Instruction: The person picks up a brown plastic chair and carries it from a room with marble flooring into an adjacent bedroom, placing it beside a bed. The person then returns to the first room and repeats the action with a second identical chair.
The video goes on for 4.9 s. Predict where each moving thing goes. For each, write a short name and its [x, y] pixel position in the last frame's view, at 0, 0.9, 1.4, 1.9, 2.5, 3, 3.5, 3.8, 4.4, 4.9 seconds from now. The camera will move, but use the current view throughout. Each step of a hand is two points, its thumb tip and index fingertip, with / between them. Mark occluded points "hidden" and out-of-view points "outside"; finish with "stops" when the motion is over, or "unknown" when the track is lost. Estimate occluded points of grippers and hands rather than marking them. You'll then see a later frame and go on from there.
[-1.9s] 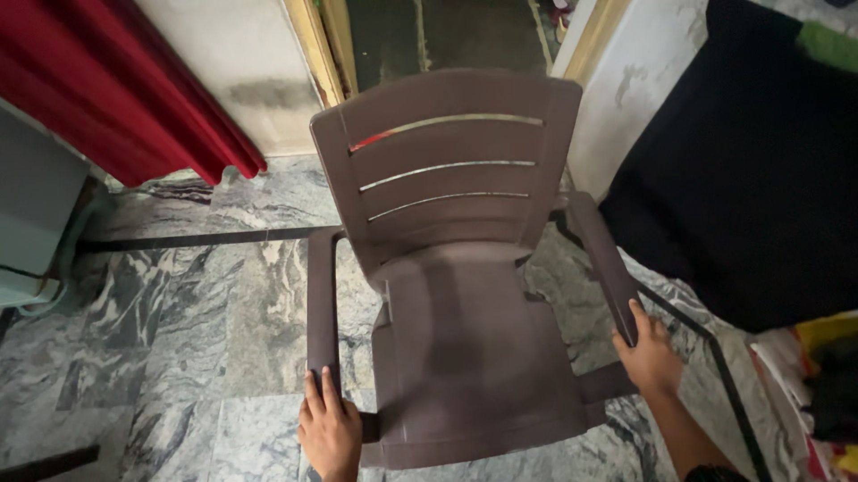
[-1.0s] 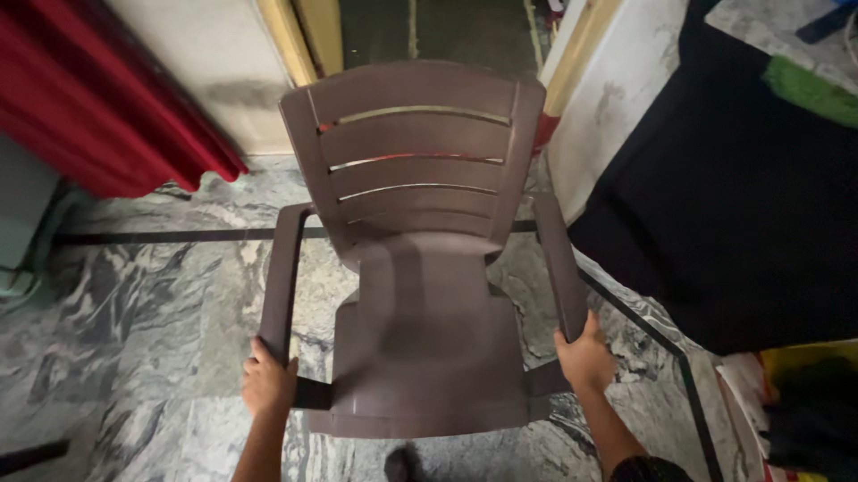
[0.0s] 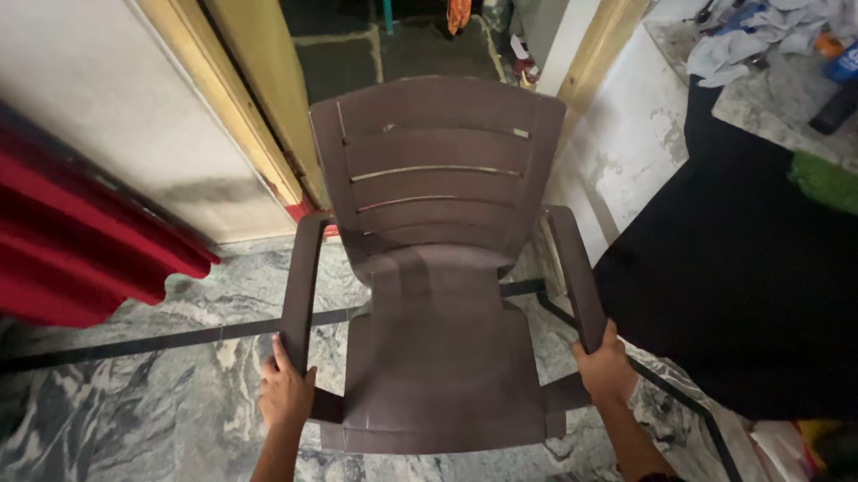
brown plastic armchair: [437, 268] [435, 188] [432, 158] [423, 158] [427, 153] [432, 151] [458, 142] [461, 138] [480, 140] [465, 126]
left hand: [316, 369]/[271, 336] [333, 292]/[293, 253] [325, 258]/[292, 221] [323, 260]/[287, 215] [328, 260]/[283, 227] [330, 230]/[303, 231] [357, 214]/[328, 212] [364, 204]/[333, 199] [369, 178]/[345, 158] [357, 176]/[334, 154]
right hand: [575, 344]/[612, 318] [562, 239]/[591, 214] [547, 208]/[578, 190] [547, 217]/[576, 200] [548, 203]/[572, 190] [549, 202]/[574, 215] [583, 193]/[605, 205] [589, 206]/[614, 214] [590, 217]/[617, 232] [568, 191]/[596, 207]

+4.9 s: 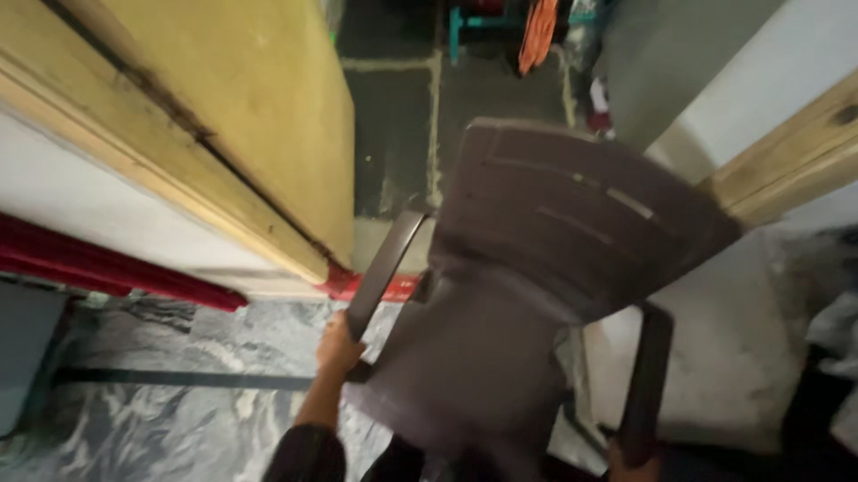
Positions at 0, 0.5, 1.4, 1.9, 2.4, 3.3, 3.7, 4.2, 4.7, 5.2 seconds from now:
brown plastic armchair: [493, 297] [467, 292] [401, 244] [438, 234] [465, 216] [469, 179] [461, 174] [451, 140] [455, 104] [451, 76]
left hand: [361, 348]/[341, 317] [334, 345]/[311, 322] [291, 362]/[262, 348] [327, 341]/[298, 328] [349, 311]/[315, 295] [354, 247]/[321, 242] [352, 237]/[320, 229] [355, 215]/[319, 209] [356, 176]/[321, 165] [350, 135]/[318, 127]
right hand: [603, 409]/[635, 430] [576, 430]/[613, 452] [522, 320]/[562, 325] [571, 302]/[606, 310] [595, 287]/[622, 299] [599, 207]/[626, 214] [593, 198]/[617, 203] [575, 160]/[606, 154] [573, 130]/[600, 128] [565, 106]/[593, 106]

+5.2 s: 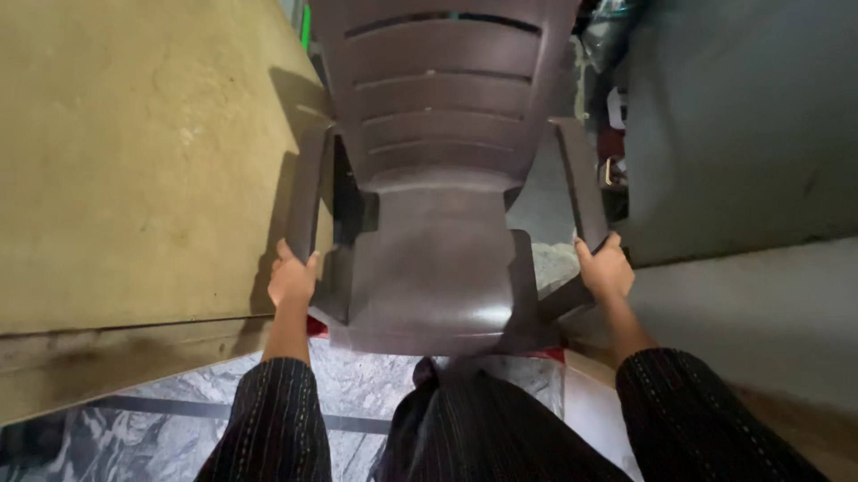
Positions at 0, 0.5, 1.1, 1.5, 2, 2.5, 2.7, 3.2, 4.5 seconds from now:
brown plastic armchair: [440, 191] [426, 168] [422, 153] [431, 147] [433, 135] [426, 128] [424, 128] [407, 110] [396, 56]
left hand: [315, 257]/[277, 244] [310, 226]/[273, 212] [316, 223]/[277, 215] [316, 207]/[277, 196] [317, 212]/[279, 198] [314, 212]/[285, 185] [313, 209]/[293, 185] [301, 195]/[286, 174] [308, 149]/[289, 127]
right hand: [576, 244]/[611, 241] [564, 214]/[599, 212] [560, 171]/[598, 160] [561, 173]/[596, 169] [554, 189]/[590, 186] [551, 190]/[584, 186] [552, 188]/[585, 183] [536, 152]/[567, 146] [531, 94]/[562, 81]

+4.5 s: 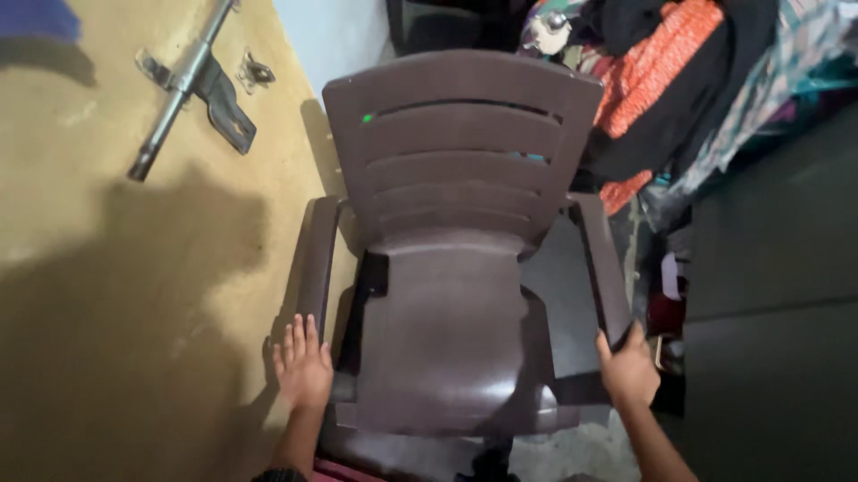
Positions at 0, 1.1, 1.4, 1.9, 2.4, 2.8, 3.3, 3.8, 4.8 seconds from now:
brown plastic armchair: [448, 256] [423, 205] [408, 190] [401, 175] [400, 137] [400, 123] [408, 91] [415, 81] [424, 47]
left hand: [325, 341]/[310, 314] [280, 306]/[253, 274] [274, 287]/[249, 257] [270, 266]/[248, 232] [285, 211]/[264, 183] [291, 201]/[271, 172] [299, 168]/[279, 139] [299, 160]/[281, 132] [311, 137]/[291, 113]
right hand: [600, 332]/[639, 322] [544, 287]/[583, 277] [526, 264]/[565, 257] [524, 241]/[562, 233] [525, 194]/[562, 187] [522, 184]/[559, 175] [521, 153]/[555, 140] [522, 141]/[555, 131] [523, 87]/[553, 73]

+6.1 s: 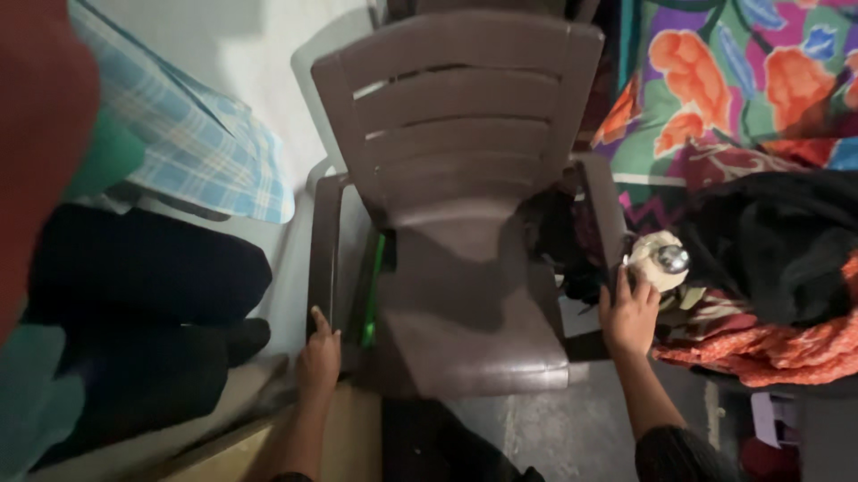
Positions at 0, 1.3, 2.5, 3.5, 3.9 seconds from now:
brown plastic armchair: [456, 220] [459, 97] [465, 57] [471, 44] outside
left hand: [338, 331]/[313, 306] [332, 190]/[310, 162] [349, 124]/[321, 98] [356, 93]/[333, 84] [336, 9]/[322, 18]
right hand: [603, 286]/[621, 263] [575, 170]/[599, 144] [569, 141]/[616, 112] [591, 97]/[619, 101] [633, 39]/[650, 47]

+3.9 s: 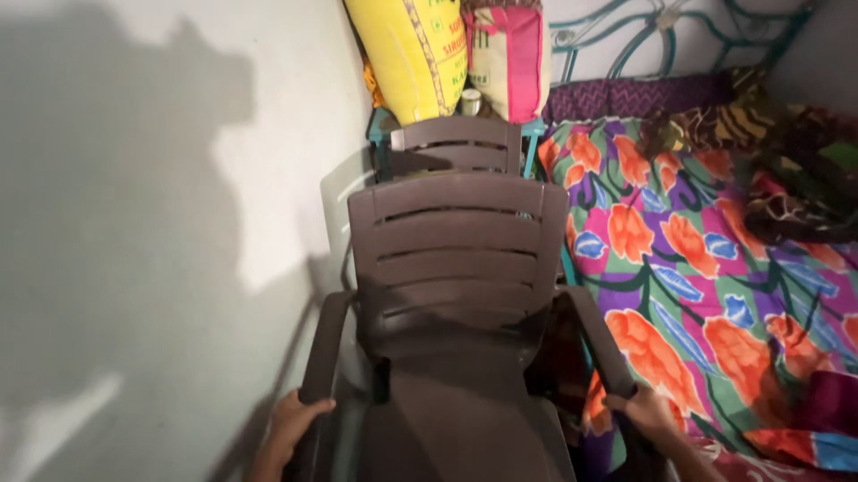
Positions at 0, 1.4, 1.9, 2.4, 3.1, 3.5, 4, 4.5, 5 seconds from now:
brown plastic armchair: [456, 356] [480, 194] [453, 183] [456, 208] [456, 205] [459, 204] [459, 205] [450, 209] [450, 209]
left hand: [333, 401]/[319, 396] [303, 255]/[295, 235] [329, 243]/[316, 238] [358, 247]/[341, 231] [361, 253]/[346, 230] [362, 252]/[353, 235] [468, 283]/[468, 286] [395, 235]/[398, 220] [413, 244]/[416, 222]
right hand: [606, 398]/[621, 394] [722, 258]/[744, 260] [616, 235]/[637, 239] [573, 244]/[603, 246] [540, 215]/[566, 206] [540, 216]/[569, 207] [539, 217]/[569, 203] [533, 225]/[540, 212] [576, 263]/[600, 239]

